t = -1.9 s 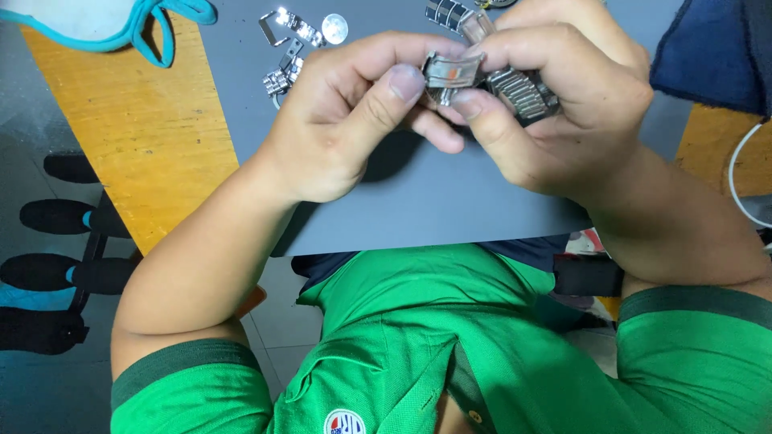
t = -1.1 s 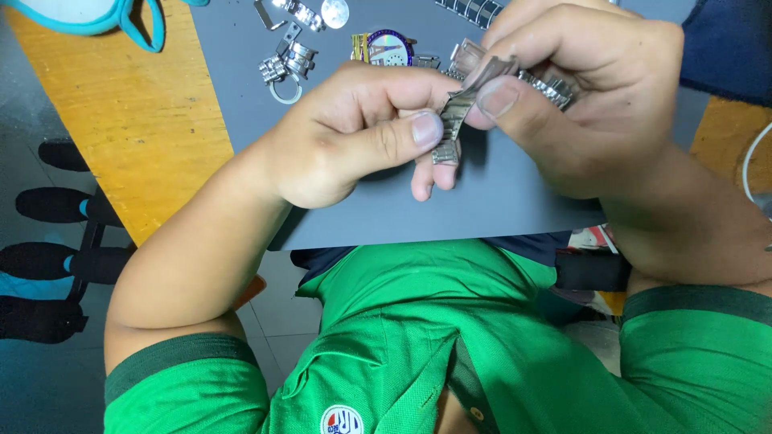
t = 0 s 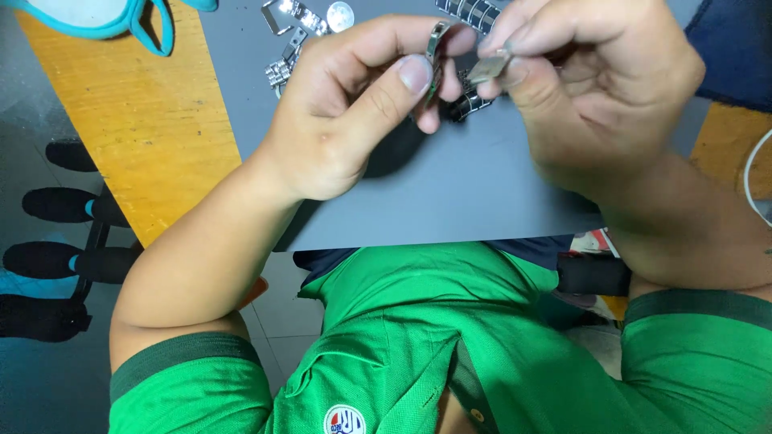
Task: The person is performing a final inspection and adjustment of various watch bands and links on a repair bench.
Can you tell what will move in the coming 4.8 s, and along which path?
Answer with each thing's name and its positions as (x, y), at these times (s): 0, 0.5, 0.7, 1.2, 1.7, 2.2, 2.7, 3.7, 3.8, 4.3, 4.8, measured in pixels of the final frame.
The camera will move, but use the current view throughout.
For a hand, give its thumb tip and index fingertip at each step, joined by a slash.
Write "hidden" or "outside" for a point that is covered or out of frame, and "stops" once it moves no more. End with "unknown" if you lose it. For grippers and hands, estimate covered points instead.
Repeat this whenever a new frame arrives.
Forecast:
silver link watch band with folding clasp: (470, 51) (494, 52) (499, 60) (496, 57) (483, 59) (480, 65) (461, 73) (477, 68) (475, 68) (477, 40) (465, 49)
left hand: (422, 71)/(464, 46) (430, 89)/(456, 36) (433, 99)/(460, 52) (438, 98)/(456, 42) (444, 93)/(454, 34) (452, 105)/(464, 46) (460, 108)/(463, 62) (448, 92)/(445, 71) (446, 90)/(443, 69) (428, 71)/(422, 50) (424, 72)/(427, 38)
right hand: (516, 57)/(533, 43) (499, 35)/(533, 28) (478, 37)/(521, 33) (479, 50)/(517, 53) (506, 54)/(504, 39) (495, 62)/(493, 46) (457, 78)/(474, 57) (503, 49)/(530, 40) (494, 59)/(527, 48) (500, 49)/(542, 37) (480, 58)/(502, 34)

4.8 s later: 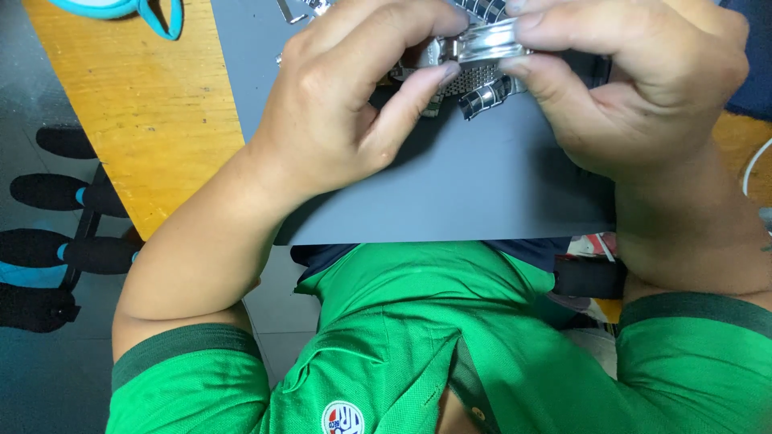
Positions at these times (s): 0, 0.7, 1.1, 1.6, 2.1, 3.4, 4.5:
silver link watch band with folding clasp: (489, 42) (499, 21) (508, 59) (508, 78) (482, 82) (475, 48) (501, 65)
left hand: (448, 63)/(452, 28) (446, 47)/(449, 10) (477, 77)/(488, 53) (473, 83)/(499, 42) (470, 89)/(494, 43) (441, 36)/(463, 12) (452, 63)/(453, 57)
right hand: (501, 52)/(525, 29) (534, 18)/(554, 11) (497, 57)/(514, 34) (487, 79)/(497, 70) (491, 97)/(504, 50) (479, 38)/(477, 43) (480, 63)/(487, 49)

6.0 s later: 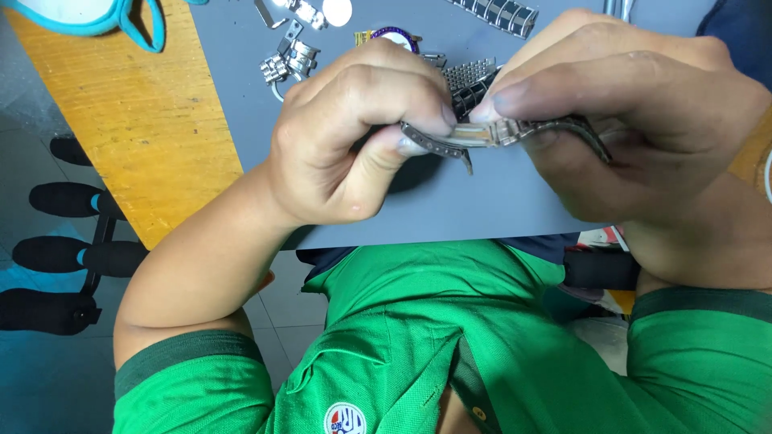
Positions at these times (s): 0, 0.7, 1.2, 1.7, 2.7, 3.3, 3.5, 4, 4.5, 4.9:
silver link watch band with folding clasp: (504, 130) (500, 119) (499, 83) (499, 87) (474, 108) (471, 99) (470, 99) (484, 106) (485, 121) (477, 114)
left hand: (398, 134)/(442, 117) (433, 106)/(444, 91) (428, 78)/(440, 44) (428, 75)/(446, 33) (423, 89)/(463, 9) (428, 90)/(460, 6) (431, 87)/(460, 9) (441, 112)/(446, 40) (444, 130)/(450, 53) (438, 129)/(443, 37)
right hand: (524, 113)/(508, 95) (490, 114)/(479, 105) (507, 76)/(495, 64) (508, 78)/(491, 67) (494, 122)/(469, 87) (490, 79)/(477, 75) (482, 83)/(474, 72) (491, 111)/(482, 83) (493, 118)/(492, 102) (495, 95)/(488, 101)

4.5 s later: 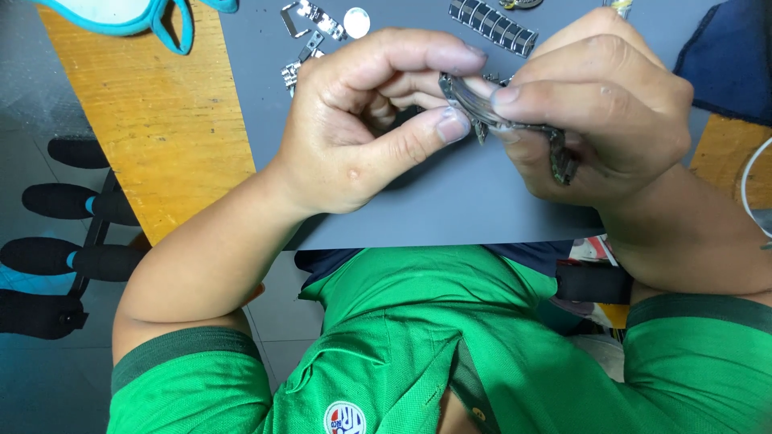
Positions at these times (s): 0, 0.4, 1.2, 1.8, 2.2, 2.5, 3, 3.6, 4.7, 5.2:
silver link watch band with folding clasp: (497, 121) (490, 113) (537, 78) (527, 74) (531, 81) (517, 81) (514, 76) (499, 77) (496, 63) (492, 59)
left hand: (459, 128)/(469, 59) (456, 125)/(464, 45) (452, 111)/(452, 55) (467, 111)/(480, 68) (480, 99)/(501, 60) (468, 99)/(481, 49) (477, 108)/(481, 60) (452, 94)/(466, 57) (456, 80)/(471, 43) (461, 86)/(472, 39)
right hand: (504, 117)/(503, 104) (507, 98)/(500, 103) (608, 65)/(657, 59) (543, 71)/(544, 52) (513, 94)/(517, 52) (495, 90)/(508, 51) (482, 93)/(535, 52) (484, 67)/(493, 53) (481, 65)/(511, 61) (484, 67)/(514, 63)

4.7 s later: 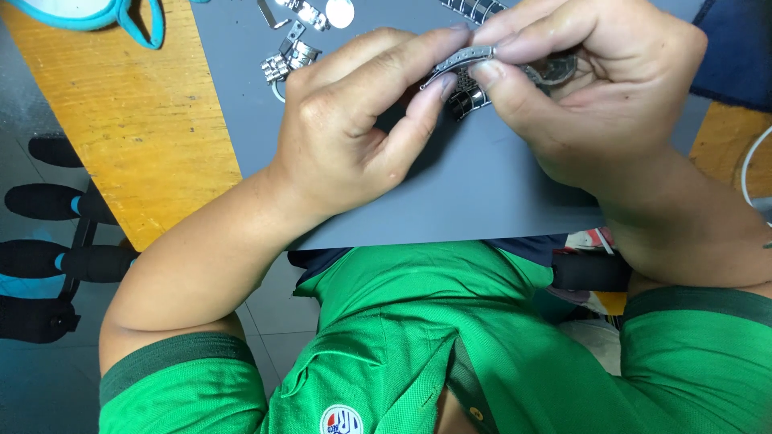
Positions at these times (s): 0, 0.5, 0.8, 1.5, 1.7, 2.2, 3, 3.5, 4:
silver link watch band with folding clasp: (489, 55) (483, 52) (480, 55) (476, 61) (476, 60) (482, 72) (473, 77) (502, 57) (460, 78)
left hand: (445, 76)/(460, 35) (451, 82)/(461, 31) (445, 76)/(455, 22) (451, 79)/(455, 42) (447, 81)/(456, 39) (449, 95)/(462, 51) (440, 80)/(435, 77) (448, 77)/(446, 71) (467, 111)/(468, 16)
right hand: (472, 57)/(505, 53) (476, 59)/(508, 55) (471, 61)/(505, 57) (469, 62)/(505, 63) (470, 65)/(500, 47) (464, 66)/(500, 76) (469, 78)/(472, 41) (498, 55)/(504, 41) (476, 86)/(465, 69)

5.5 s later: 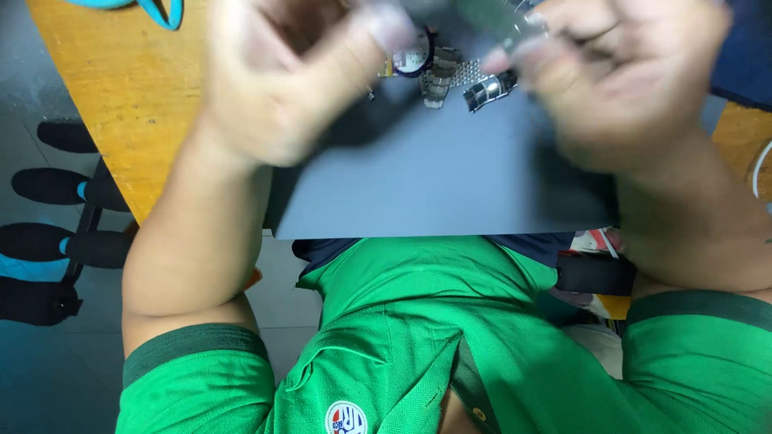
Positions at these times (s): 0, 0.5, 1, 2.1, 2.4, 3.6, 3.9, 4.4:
silver link watch band with folding clasp: (470, 17) hidden hidden hidden (328, 57) (426, 55) (419, 46) (414, 49)
silver fine-link mesh watch band: (463, 74) (463, 74) (472, 90) (469, 59) (467, 45) (494, 46) (483, 52) (494, 64)
right hand: (531, 23)/(520, 57) (458, 89)/(472, 31) (481, 108)/(479, 74) unknown

